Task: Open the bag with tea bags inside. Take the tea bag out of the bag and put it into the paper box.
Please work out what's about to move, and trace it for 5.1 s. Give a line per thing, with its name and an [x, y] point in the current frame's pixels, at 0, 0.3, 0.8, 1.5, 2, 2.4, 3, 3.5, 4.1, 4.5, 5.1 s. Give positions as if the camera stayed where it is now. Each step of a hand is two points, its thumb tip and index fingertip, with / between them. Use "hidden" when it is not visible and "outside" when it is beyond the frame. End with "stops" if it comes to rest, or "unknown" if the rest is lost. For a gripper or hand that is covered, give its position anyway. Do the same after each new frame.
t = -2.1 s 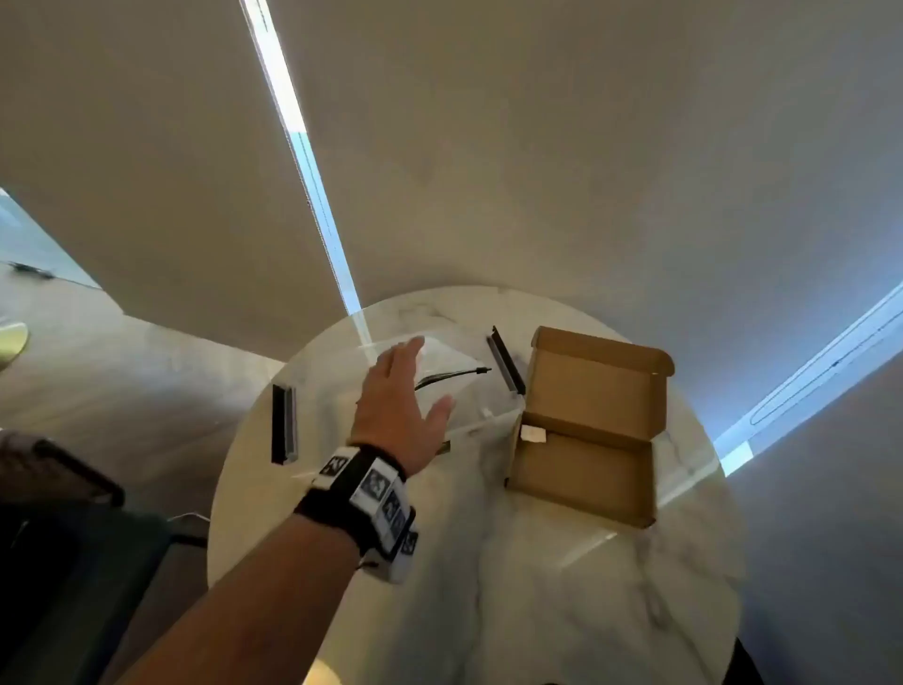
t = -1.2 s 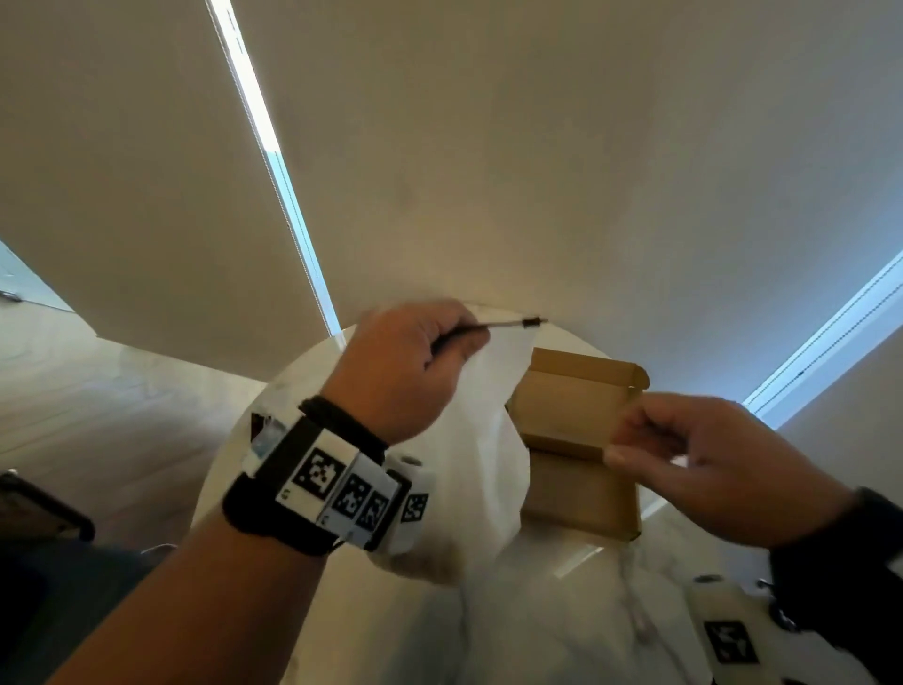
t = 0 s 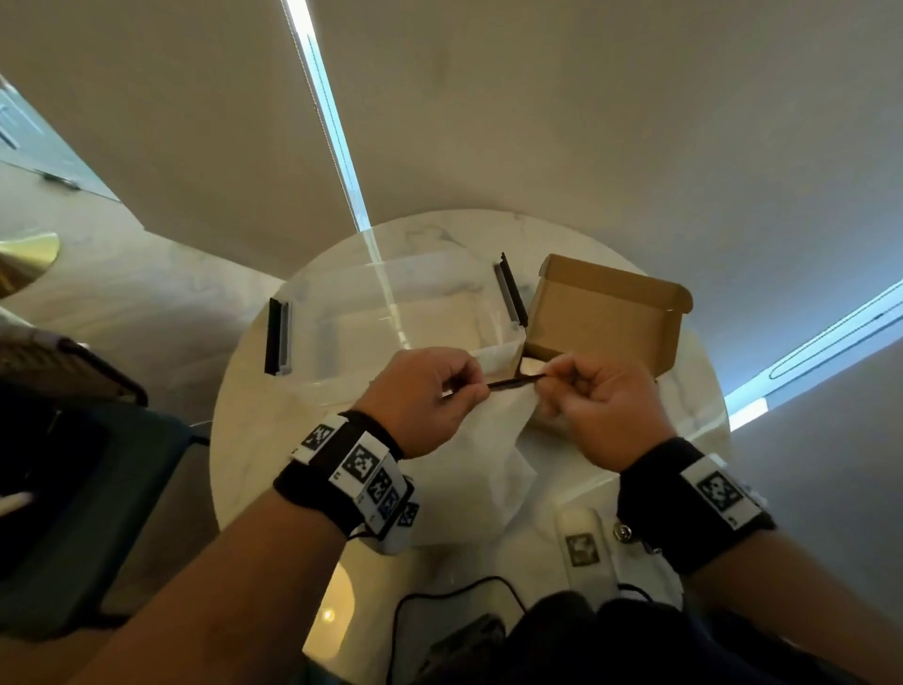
translucent zip bag: [473, 463] [436, 463] [435, 455] [457, 431] [454, 464] [445, 446] [445, 463] [442, 470] [444, 473] [436, 457] [418, 455]
left hand: [486, 388]/[482, 392] [375, 426]/[375, 430] [440, 383]/[452, 385] [433, 358]/[450, 365] [490, 423]/[477, 380] [398, 442]/[414, 452] [414, 439]/[421, 454] [406, 447]/[430, 444] [410, 428]/[418, 436] [406, 409]/[412, 428] [401, 417]/[404, 431]
right hand: [540, 385]/[534, 390] [571, 376]/[563, 382] [571, 362]/[565, 365] [515, 439]/[528, 423] [479, 416]/[464, 390] [497, 395]/[475, 389] [518, 454]/[490, 436] [492, 461]/[485, 464] [487, 449]/[458, 443] [478, 432]/[482, 433] [418, 449]/[456, 429]

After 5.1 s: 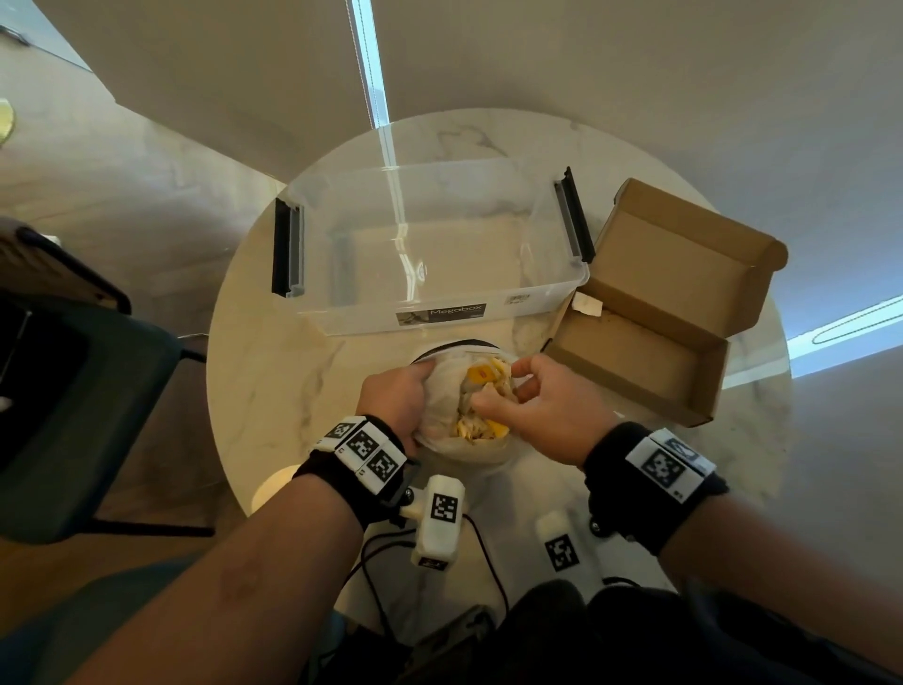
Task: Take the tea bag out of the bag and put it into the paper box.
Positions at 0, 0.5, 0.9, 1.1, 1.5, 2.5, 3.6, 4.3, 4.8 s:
translucent zip bag: [463, 407] [463, 403] [434, 355] stops
bunch of tea bags: hidden [488, 397] [519, 367] [515, 362] [512, 351] [562, 363] [566, 384] [563, 361] [556, 363]
tea bag with yellow tag: hidden hidden hidden hidden hidden [626, 319] [582, 323] [592, 299] [605, 287]
left hand: [436, 358]/[435, 373] [447, 345]/[429, 377] [453, 299]/[439, 299] [502, 268]/[549, 305] [523, 330]/[532, 314] [581, 344]/[588, 327] [563, 363]/[580, 342] [567, 349]/[579, 344] [577, 331]/[581, 328]
right hand: [467, 402]/[502, 378] [489, 409]/[498, 410] [521, 369]/[520, 352] [521, 356]/[516, 337] [555, 323]/[555, 311] [633, 323]/[638, 321] [597, 316]/[587, 311] [609, 290]/[625, 312] [614, 324]/[612, 331]

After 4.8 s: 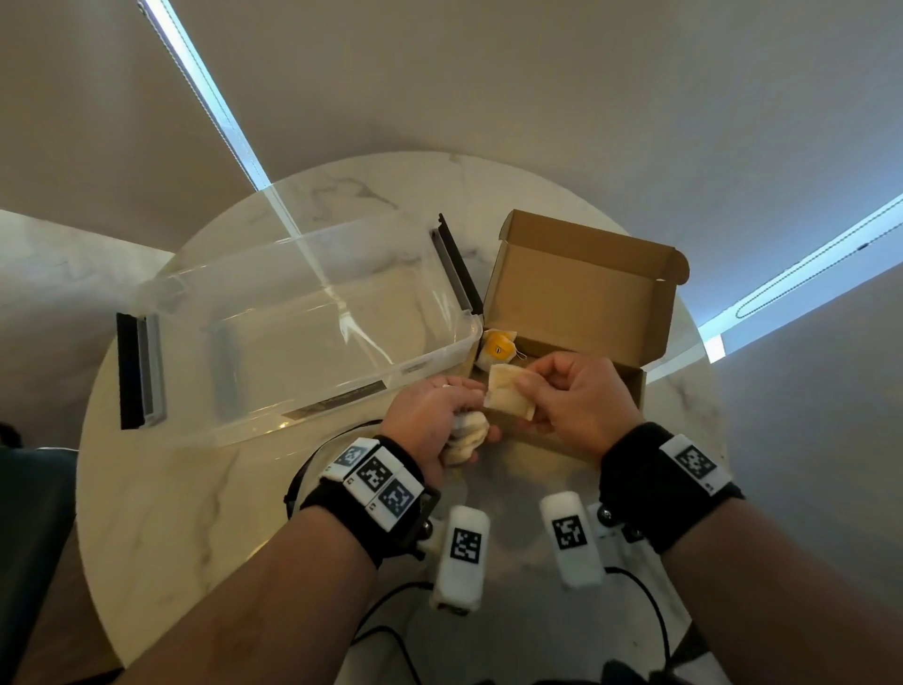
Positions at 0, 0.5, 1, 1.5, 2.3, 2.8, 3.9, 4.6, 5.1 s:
bunch of tea bags: [466, 435] [468, 444] [458, 421] [460, 431] [462, 435] [475, 441] [462, 423] [473, 445] [459, 412]
tea bag with yellow tag: [508, 391] [492, 369] [489, 371] [489, 371] [489, 371] hidden hidden hidden hidden
tea bag with yellow tag: hidden hidden hidden [496, 396] [524, 388] [496, 368] stops
tea bag with yellow tag: hidden hidden hidden hidden hidden hidden [510, 410] [493, 396] [493, 398]
left hand: [481, 396]/[485, 390] [476, 421]/[480, 402] [452, 364]/[476, 386] [473, 366]/[496, 388] [467, 379]/[476, 389] [479, 398]/[487, 390] [482, 381]/[490, 388] [480, 415]/[481, 406] [452, 370]/[473, 384]
right hand: [517, 380]/[517, 387] [496, 353]/[505, 360] [487, 395]/[499, 381] [506, 381]/[500, 389] [526, 377]/[525, 379] [494, 372]/[506, 377] [512, 393]/[513, 395] [491, 382]/[498, 378] [493, 383]/[514, 391]

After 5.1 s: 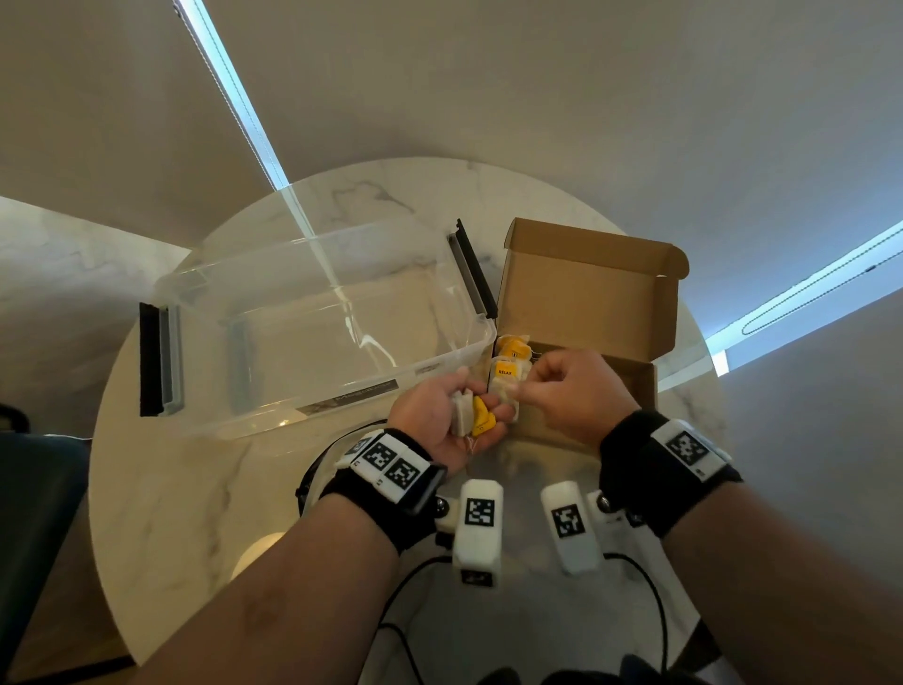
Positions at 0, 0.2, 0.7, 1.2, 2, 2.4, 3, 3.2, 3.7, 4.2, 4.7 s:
bunch of tea bags: [471, 414] [470, 406] [465, 418] [427, 399] [495, 420] [515, 422] [515, 411] [521, 416] [499, 389] [505, 398] [453, 401]
tea bag with yellow tag: hidden [489, 414] [516, 408] [577, 421] [558, 408] [574, 453] [567, 433] [574, 434] [551, 391] [553, 402] [512, 400]
left hand: [465, 373]/[485, 387] [462, 370]/[489, 376] [480, 381]/[484, 382] [478, 399]/[463, 407] [543, 439]/[532, 442] [571, 451]/[562, 406] [579, 433]/[541, 401] [582, 433]/[568, 391] [542, 386]/[550, 408] [549, 405]/[547, 415] [472, 401]/[478, 405]
right hand: [506, 387]/[525, 395] [488, 415]/[510, 414] [517, 405]/[528, 410] [549, 376]/[555, 381] [583, 343]/[576, 342] [566, 354]/[565, 358] [582, 336]/[568, 341] [576, 347]/[566, 349] [559, 394]/[568, 402] [541, 397]/[568, 401] [519, 399]/[522, 400]

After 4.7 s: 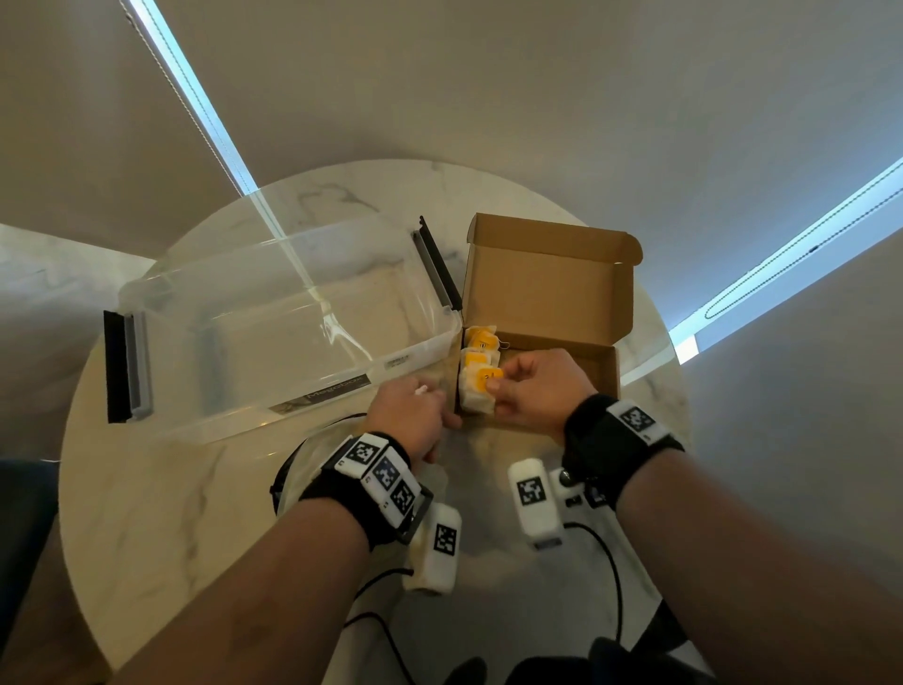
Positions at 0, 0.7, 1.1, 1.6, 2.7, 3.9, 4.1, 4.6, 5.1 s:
bunch of tea bags: [422, 391] [429, 394] [434, 396] [452, 402] [462, 396] hidden hidden hidden hidden
tea bag with yellow tag: hidden hidden hidden hidden hidden [605, 318] [593, 339] [566, 344] [511, 378]
left hand: [441, 390]/[447, 393] [451, 400]/[460, 416] [425, 349]/[468, 353] [482, 387]/[498, 363] [463, 357]/[497, 372] [435, 357]/[395, 371] [455, 367]/[428, 380] [512, 389]/[525, 409] [512, 368]/[520, 414]
right hand: [486, 386]/[489, 387] [475, 385]/[486, 385] [478, 372]/[481, 375] [474, 399]/[478, 403] [442, 423]/[464, 407] [612, 302]/[618, 310] [603, 323]/[609, 330] [573, 325]/[574, 332] [525, 377]/[513, 363]

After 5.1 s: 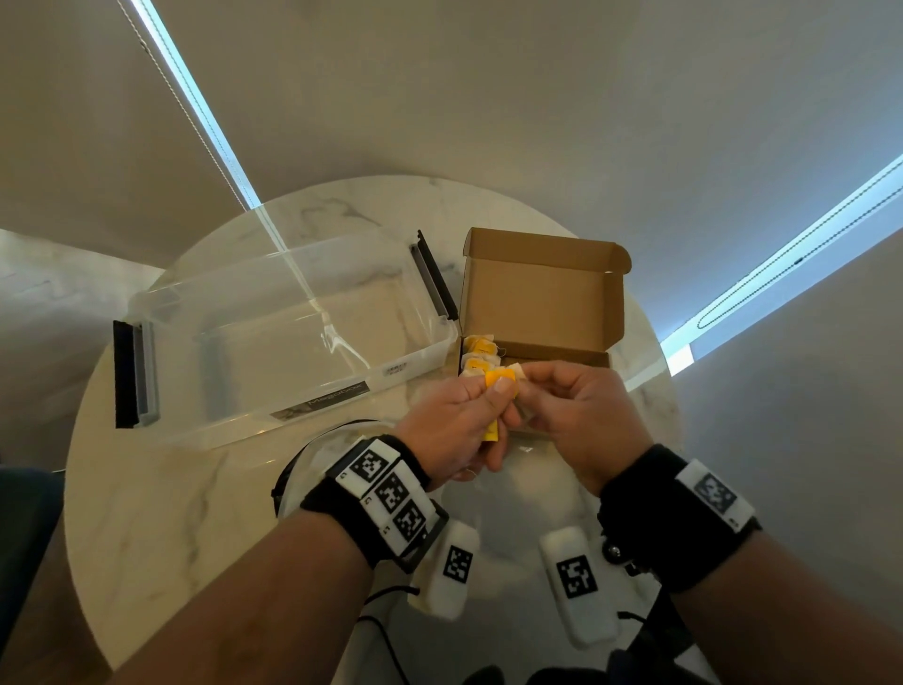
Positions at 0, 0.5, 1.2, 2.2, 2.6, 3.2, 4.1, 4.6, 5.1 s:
tea bag with yellow tag: [504, 384] [511, 412] [474, 401] [477, 406] [477, 406] [477, 406] hidden hidden hidden
tea bag with yellow tag: hidden hidden hidden [434, 414] [441, 404] [438, 403] [462, 400] [468, 411] [509, 384]
left hand: [504, 375]/[513, 419] [519, 399]/[489, 447] [458, 411]/[455, 426] [435, 370]/[463, 397] [420, 336]/[488, 377] [442, 398]/[458, 390] [463, 371]/[453, 372] [500, 391]/[503, 397] [514, 388]/[509, 398]
right hand: [517, 383]/[505, 370] [508, 394]/[502, 394] [470, 400]/[475, 390] [473, 372]/[488, 375] [450, 420]/[453, 387] [488, 376]/[498, 374] [497, 401]/[512, 401] [480, 388]/[471, 371] [514, 372]/[515, 382]

